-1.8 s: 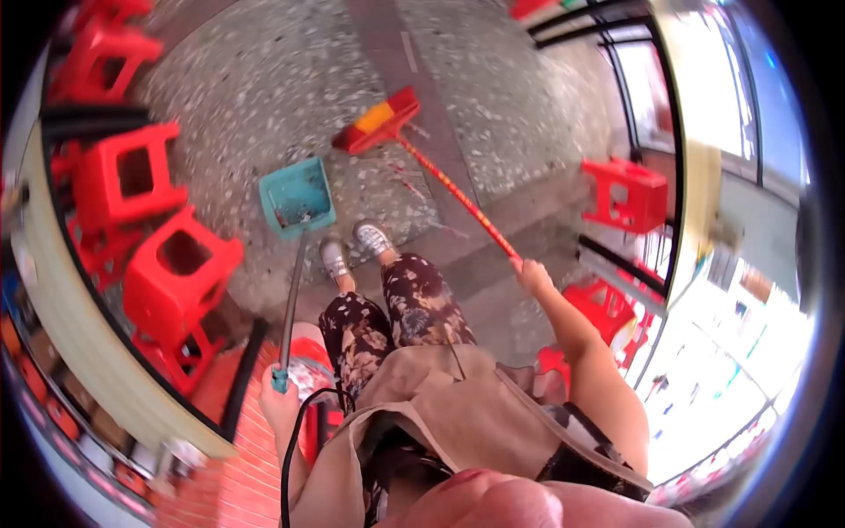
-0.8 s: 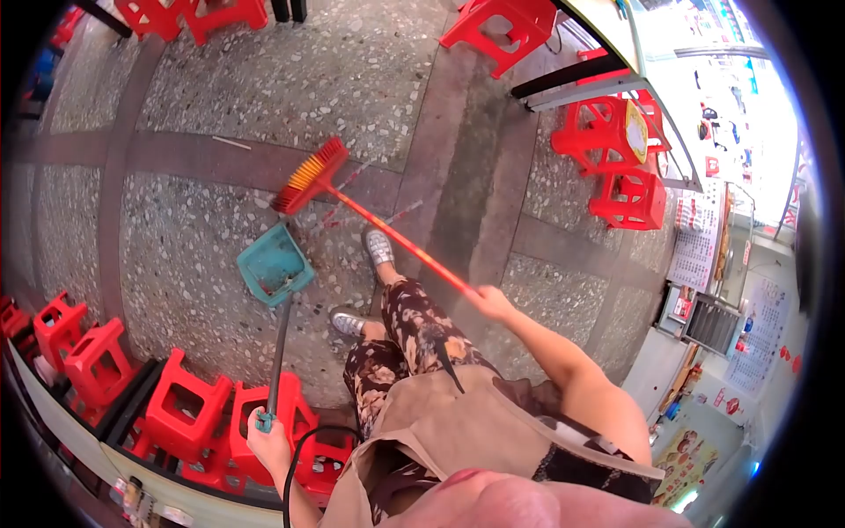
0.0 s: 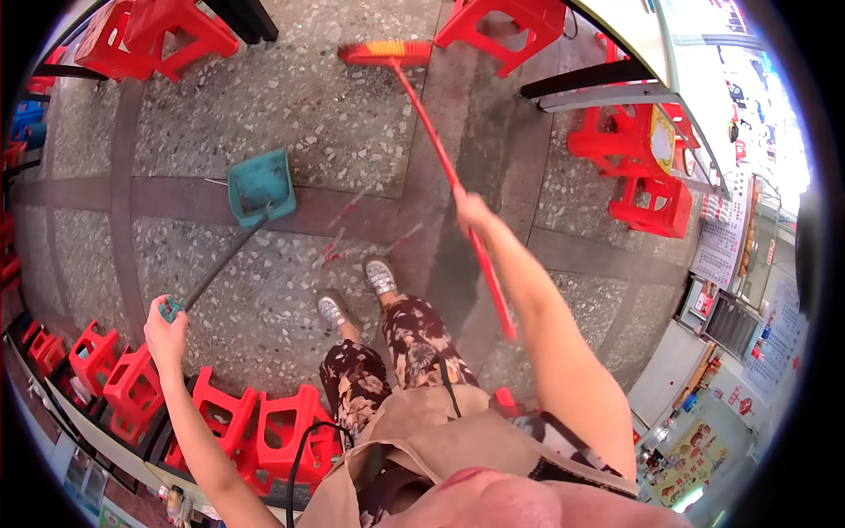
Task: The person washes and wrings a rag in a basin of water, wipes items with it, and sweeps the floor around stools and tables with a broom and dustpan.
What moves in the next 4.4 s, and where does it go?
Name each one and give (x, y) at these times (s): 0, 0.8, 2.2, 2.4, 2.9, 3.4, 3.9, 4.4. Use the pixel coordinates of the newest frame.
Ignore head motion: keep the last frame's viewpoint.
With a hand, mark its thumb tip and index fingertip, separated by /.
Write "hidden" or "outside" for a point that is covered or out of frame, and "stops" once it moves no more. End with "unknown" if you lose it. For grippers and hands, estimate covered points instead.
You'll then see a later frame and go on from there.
red broom: (433, 139) (448, 92) (413, 97) (405, 74) outside (418, 1) outside outside
teal long-handled dustpan: (261, 193) (264, 182) (264, 182) (264, 182) (258, 176) stops
left hand: (177, 314)/(166, 299) (221, 223)/(200, 175) (394, 54)/(405, 38) (140, 218)/(113, 198) (149, 308)/(154, 306) (143, 293)/(148, 295) (144, 295)/(148, 298) (147, 315)/(150, 314)
right hand: (456, 185)/(457, 213) (479, 169)/(480, 194) (497, 203)/(504, 215) (432, 127)/(442, 138) outside (472, 16)/(475, 34) (445, 5)/(456, 17) outside/(445, 2)

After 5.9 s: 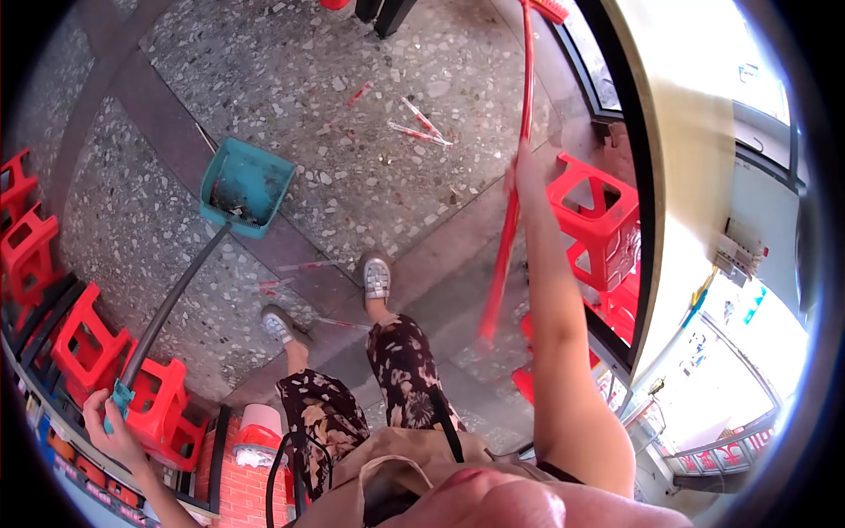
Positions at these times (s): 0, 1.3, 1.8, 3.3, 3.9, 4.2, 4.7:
red broom: (526, 125) (492, 228) (578, 263) (277, 329) (331, 444) (361, 436) (298, 465)
teal long-handled dustpan: (246, 190) (249, 199) (265, 205) (177, 367) (205, 413) (208, 408) (182, 395)
left hand: (105, 403)/(101, 395) (105, 398)/(104, 397) (107, 396)/(107, 394) (165, 500)/(155, 490) (183, 514)/(177, 508) (169, 500)/(167, 495) (132, 475)/(133, 470)
right hand: (524, 136)/(512, 156) (524, 335)/(525, 347) (578, 329)/(562, 353) (301, 382)/(318, 384) (353, 497)/(351, 505) (356, 454)/(347, 461) (302, 500)/(297, 507)

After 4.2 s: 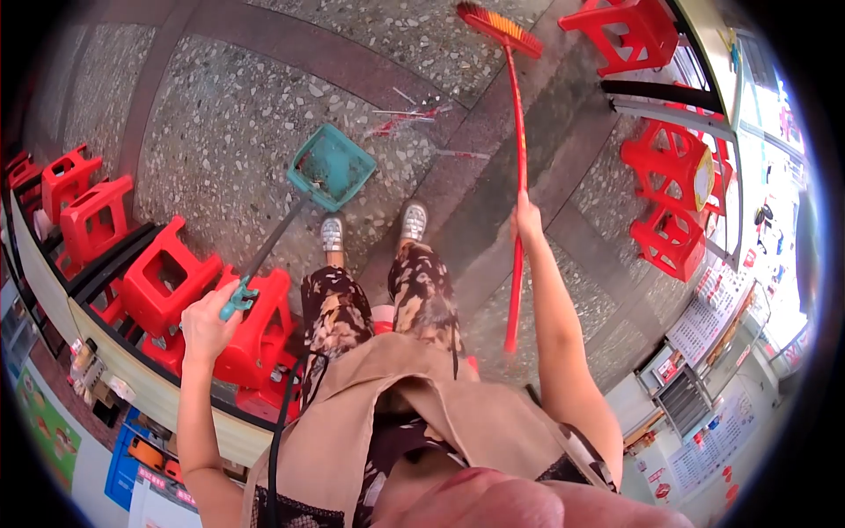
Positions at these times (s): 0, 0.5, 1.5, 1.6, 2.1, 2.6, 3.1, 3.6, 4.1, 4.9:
red broom: (522, 152) (454, 218) (386, 270) (422, 280) (368, 287) (337, 259) (338, 271) (344, 241) (350, 223) (315, 83)
teal long-handled dustpan: (330, 170) (311, 157) (308, 157) (307, 160) (294, 177) (289, 180) (273, 190) (271, 192) (253, 193) (251, 142)
left hand: (235, 309)/(234, 283) (185, 268)/(189, 245) (190, 261)/(196, 244) (184, 270)/(190, 251) (186, 292)/(191, 274) (173, 301)/(173, 281) (163, 306)/(165, 287) (156, 319)/(157, 299) (147, 324)/(145, 304) (123, 259)/(119, 243)
right hand: (522, 192)/(513, 215) (463, 303)/(454, 327) (402, 383)/(395, 403) (422, 380)/(412, 399) (381, 367)/(374, 388) (378, 374)/(373, 398) (360, 349)/(357, 373) (385, 344)/(378, 371) (368, 293)/(367, 320) (328, 125)/(326, 152)

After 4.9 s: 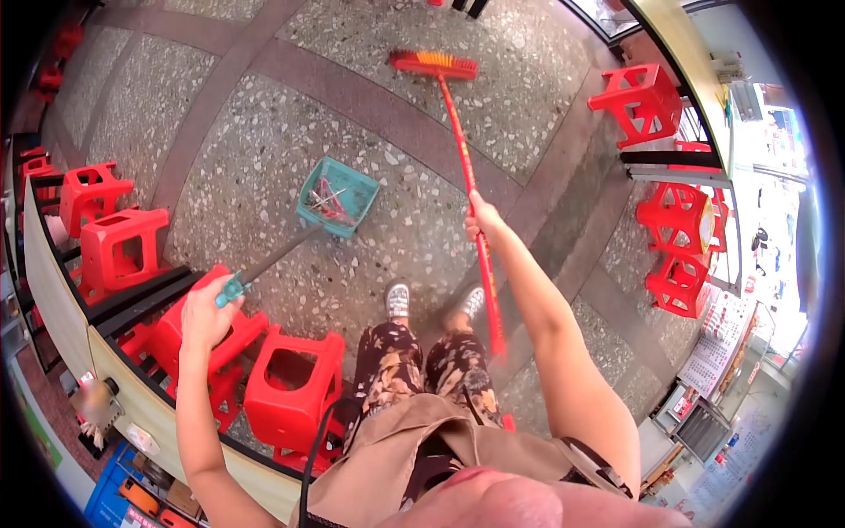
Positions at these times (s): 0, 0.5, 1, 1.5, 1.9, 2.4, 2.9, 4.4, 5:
red broom: (465, 156) (426, 124) (489, 24) outside outside (444, 29) (463, 56) outside outside
teal long-handled dustpan: (335, 199) (313, 153) (300, 74) (272, 37) (275, 44) (275, 30) stops
left hand: (238, 300)/(233, 279) (211, 172)/(207, 154) (210, 0)/outside outside outside outside outside outside outside
right hand: (473, 196)/(471, 220) (501, 212)/(500, 245) (494, 41)/(498, 56) outside outside (430, 48)/(439, 61) (423, 57)/(425, 84) (461, 3)/(460, 10) outside

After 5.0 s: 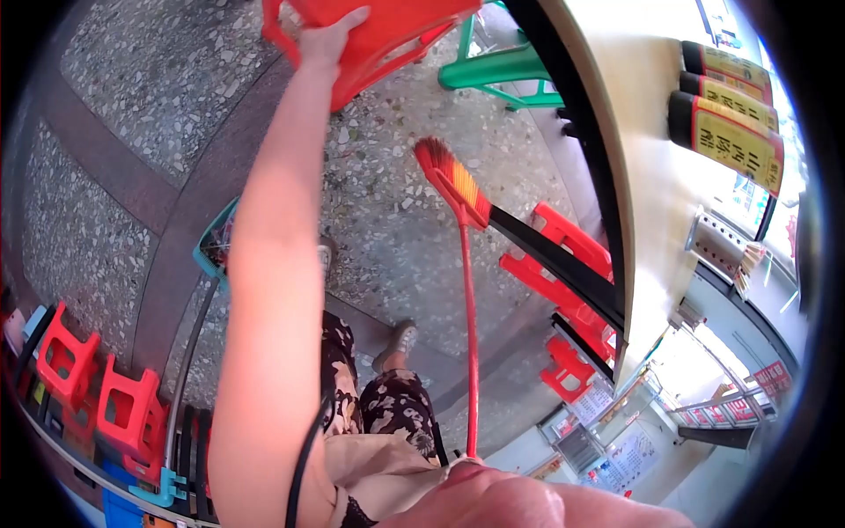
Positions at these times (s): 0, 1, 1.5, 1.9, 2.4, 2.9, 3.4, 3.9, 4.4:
red broom: (470, 290) (552, 332) (528, 326) (556, 305) (561, 318) (471, 343) (551, 302) (558, 215) (464, 25)
red plastic stool: (376, 33) (133, 121) stops
green plastic stool: (504, 66) (504, 66) (504, 66) (504, 66) (504, 66) (504, 66) (484, 84) (397, 116) (293, 171)
left hand: (359, 18)/(337, 9) (329, 203)/(317, 184) (435, 181)/(425, 166) (355, 276)/(353, 265) (326, 294)/(326, 282) (361, 222)/(356, 210) (481, 57)/(433, 34) (351, 171)/(322, 142) (230, 193)/(185, 192)
right hand: (464, 454)/(459, 460) (534, 380)/(528, 384) (511, 438)/(505, 446) (542, 395)/(539, 409) (550, 382)/(546, 398) (493, 489)/(497, 492) (540, 424)/(530, 440) (548, 331)/(539, 345) (451, 19)/(465, 44)

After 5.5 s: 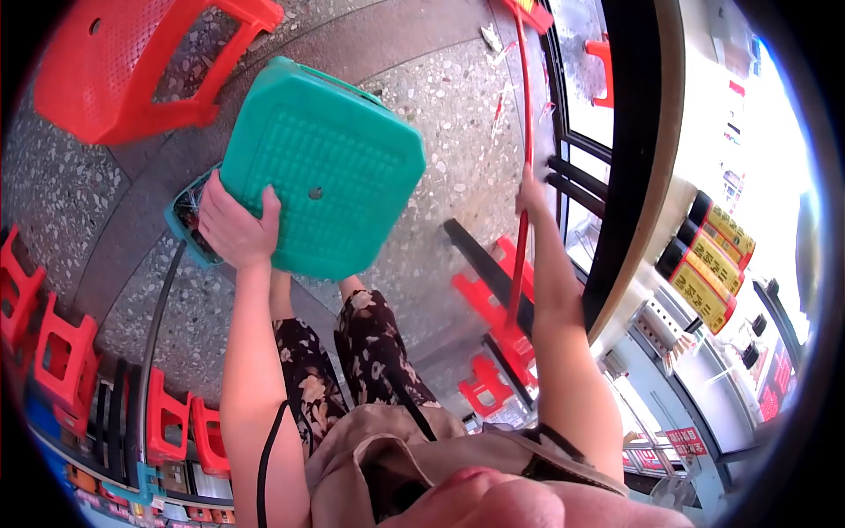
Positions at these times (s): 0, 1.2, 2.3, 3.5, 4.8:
red broom: (528, 139) (552, 234) (531, 289) (494, 130) (420, 366)
green plastic stool: (322, 172) (355, 202) (350, 223) (327, 330) (423, 444)
left hand: (266, 185)/(217, 170) (276, 188)/(228, 175) (277, 190)/(226, 179) (295, 414)/(232, 369) (310, 483)/(243, 435)
right hand: (527, 163)/(515, 187) (542, 270)/(530, 289) (548, 381)/(536, 408) (484, 164)/(484, 168) (419, 449)/(407, 467)

